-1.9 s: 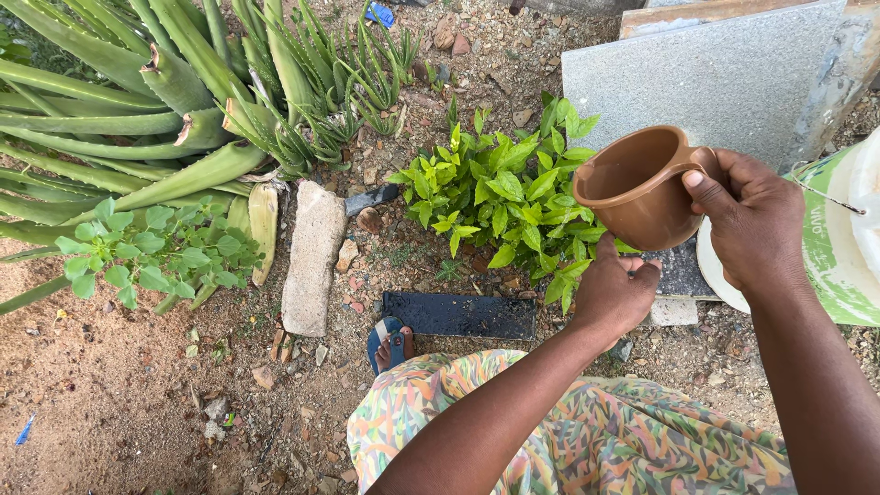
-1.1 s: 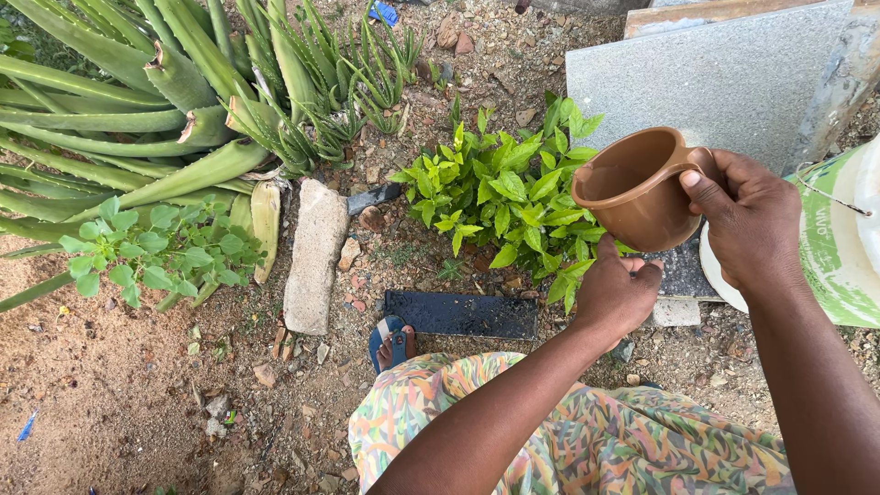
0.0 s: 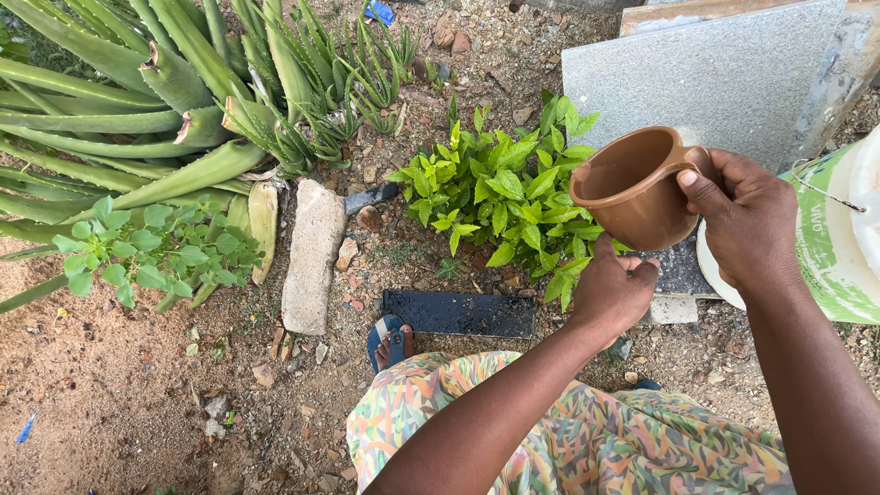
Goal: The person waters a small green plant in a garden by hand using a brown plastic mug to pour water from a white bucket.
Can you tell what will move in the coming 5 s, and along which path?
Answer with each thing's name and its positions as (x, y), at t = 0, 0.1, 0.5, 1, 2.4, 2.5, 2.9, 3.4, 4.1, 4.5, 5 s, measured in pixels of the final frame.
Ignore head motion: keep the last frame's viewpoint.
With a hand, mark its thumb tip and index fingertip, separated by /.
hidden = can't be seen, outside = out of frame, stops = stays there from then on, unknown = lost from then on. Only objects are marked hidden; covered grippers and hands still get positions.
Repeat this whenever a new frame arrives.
brown plastic mug: (637, 187) (636, 187) (636, 186) (636, 188) (635, 188) (631, 185) (620, 171) (609, 172) (596, 105) (575, 72) (586, 81)
left hand: (654, 266)/(603, 230) (654, 266)/(603, 230) (655, 266)/(602, 231) (656, 267)/(602, 231) (655, 269)/(598, 231) (655, 266)/(597, 229) (646, 261)/(582, 225) (640, 254)/(587, 220) (647, 244)/(595, 212) stops
right hand: (686, 176)/(692, 155) (686, 175)/(692, 154) (684, 175)/(690, 156) (682, 175)/(687, 156) (681, 174)/(685, 154) (677, 171)/(682, 151) (666, 152)/(670, 135) (654, 149)/(657, 130) (634, 64)/(636, 52) (614, 19)/(615, 11) (629, 22)/(627, 17)

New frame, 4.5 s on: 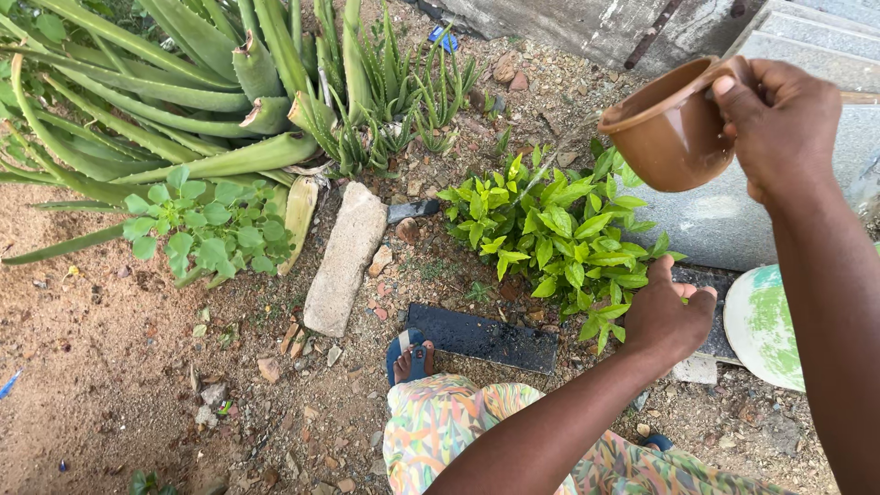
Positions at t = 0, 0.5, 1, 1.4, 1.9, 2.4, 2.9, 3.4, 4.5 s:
brown plastic mug: (670, 125) (688, 136) (732, 185) (784, 253) (875, 296) outside outside outside (740, 243)
left hand: (709, 293)/(657, 256) (707, 293)/(658, 257) (699, 298)/(655, 262) (688, 304)/(650, 270) (682, 322)/(662, 299) (688, 332)/(674, 316) (694, 335)/(677, 320) (712, 339)/(694, 324) (732, 285)/(692, 259)
right hand: (722, 85)/(721, 78) (747, 92)/(743, 87) (796, 159)/(795, 151) (877, 251)/(870, 240) unknown

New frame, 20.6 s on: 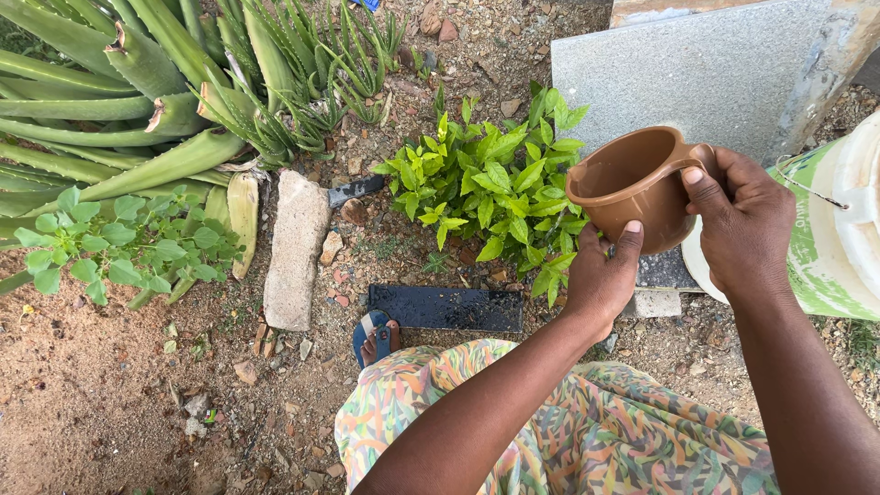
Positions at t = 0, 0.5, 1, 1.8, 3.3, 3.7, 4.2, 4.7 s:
left hand: (638, 225)/(612, 216) (636, 227)/(612, 216) (634, 228)/(612, 216) (635, 228)/(611, 217) (632, 224)/(616, 220) (632, 223)/(617, 220) (631, 222)/(615, 218) (623, 212)/(604, 206)

